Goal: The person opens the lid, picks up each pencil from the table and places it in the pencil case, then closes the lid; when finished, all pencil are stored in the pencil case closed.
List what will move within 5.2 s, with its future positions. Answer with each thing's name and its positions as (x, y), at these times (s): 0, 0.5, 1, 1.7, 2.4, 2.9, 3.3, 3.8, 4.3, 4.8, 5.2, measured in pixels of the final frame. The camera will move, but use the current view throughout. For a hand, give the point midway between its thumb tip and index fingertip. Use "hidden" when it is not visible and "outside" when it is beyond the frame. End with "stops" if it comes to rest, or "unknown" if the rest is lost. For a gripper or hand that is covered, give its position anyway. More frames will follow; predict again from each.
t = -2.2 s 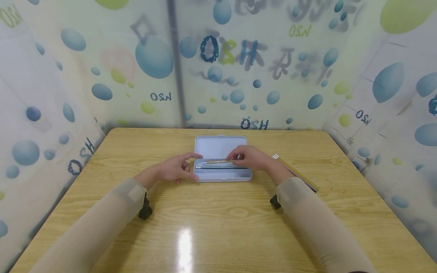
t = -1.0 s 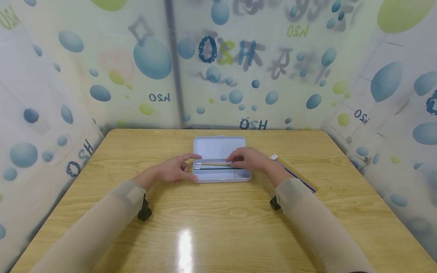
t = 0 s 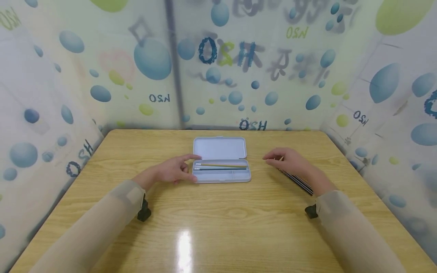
yellow pencil: (296, 171) (296, 171) (296, 171) (298, 172) (299, 169) (297, 168) (298, 163) (293, 155) (270, 153) (246, 156) (229, 163)
right hand: (262, 160) (282, 162) (290, 165) (289, 167) (290, 166) (291, 164) (293, 162) (288, 154) (267, 153) (246, 157) (231, 163)

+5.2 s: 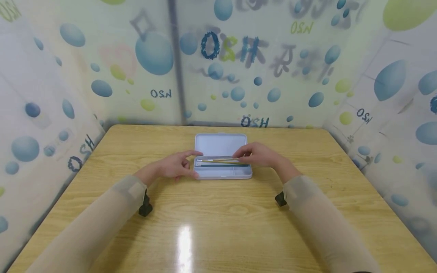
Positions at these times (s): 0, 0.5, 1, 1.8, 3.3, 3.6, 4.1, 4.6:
yellow pencil: (230, 159) (223, 161) stops
right hand: (233, 160) (223, 161) (219, 162) (227, 158) (287, 156) (293, 162) (290, 165) (291, 166)

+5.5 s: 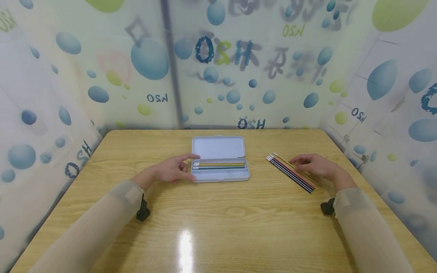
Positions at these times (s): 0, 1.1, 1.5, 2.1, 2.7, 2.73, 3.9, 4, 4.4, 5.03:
yellow pencil: (294, 168) (287, 154) (272, 152) (243, 155) (226, 160) (224, 160) (218, 163) stops
right hand: (289, 166) (284, 152) (269, 153) (243, 156) (226, 162) (226, 162) (217, 166) (219, 166) (231, 163) (264, 162)

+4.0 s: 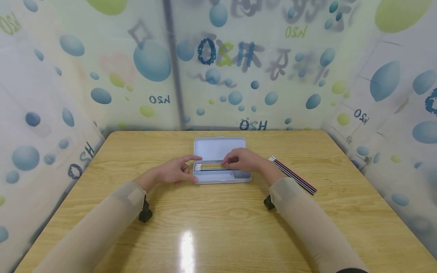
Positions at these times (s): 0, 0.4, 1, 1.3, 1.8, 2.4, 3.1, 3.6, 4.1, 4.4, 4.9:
red pencil: (294, 174) (294, 174) (294, 174) (294, 174) (294, 174) (295, 173) (297, 169) (298, 170) (296, 163) (287, 157) (268, 157)
right hand: (221, 167) (233, 164) (266, 164) (277, 165) (291, 167) (289, 170) (291, 168) (290, 168) (291, 164) (284, 159) (267, 158)

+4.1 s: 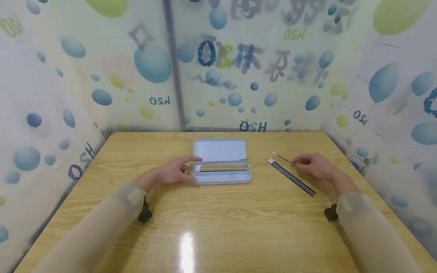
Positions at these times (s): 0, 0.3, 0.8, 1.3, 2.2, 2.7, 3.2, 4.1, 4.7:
red pencil: (295, 165) (286, 158) (268, 158) (246, 161) (222, 166) stops
right hand: (290, 165) (284, 160) (267, 159) (245, 162) (223, 168) (221, 167) (219, 168) (231, 163) (270, 160)

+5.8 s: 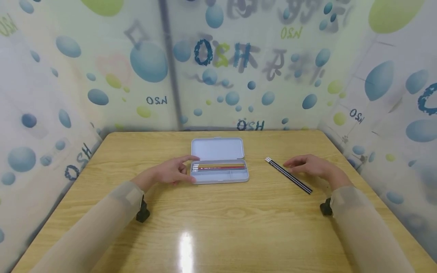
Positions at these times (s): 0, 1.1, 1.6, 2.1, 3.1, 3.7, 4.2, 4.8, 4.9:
black pencil: (290, 174) (292, 171) (292, 170) (293, 169) (281, 156) (260, 157) (240, 161) (222, 162) (220, 164)
right hand: (283, 168) (283, 167) (283, 167) (284, 167) (277, 157) (257, 158) (239, 161) (224, 163) (222, 163)

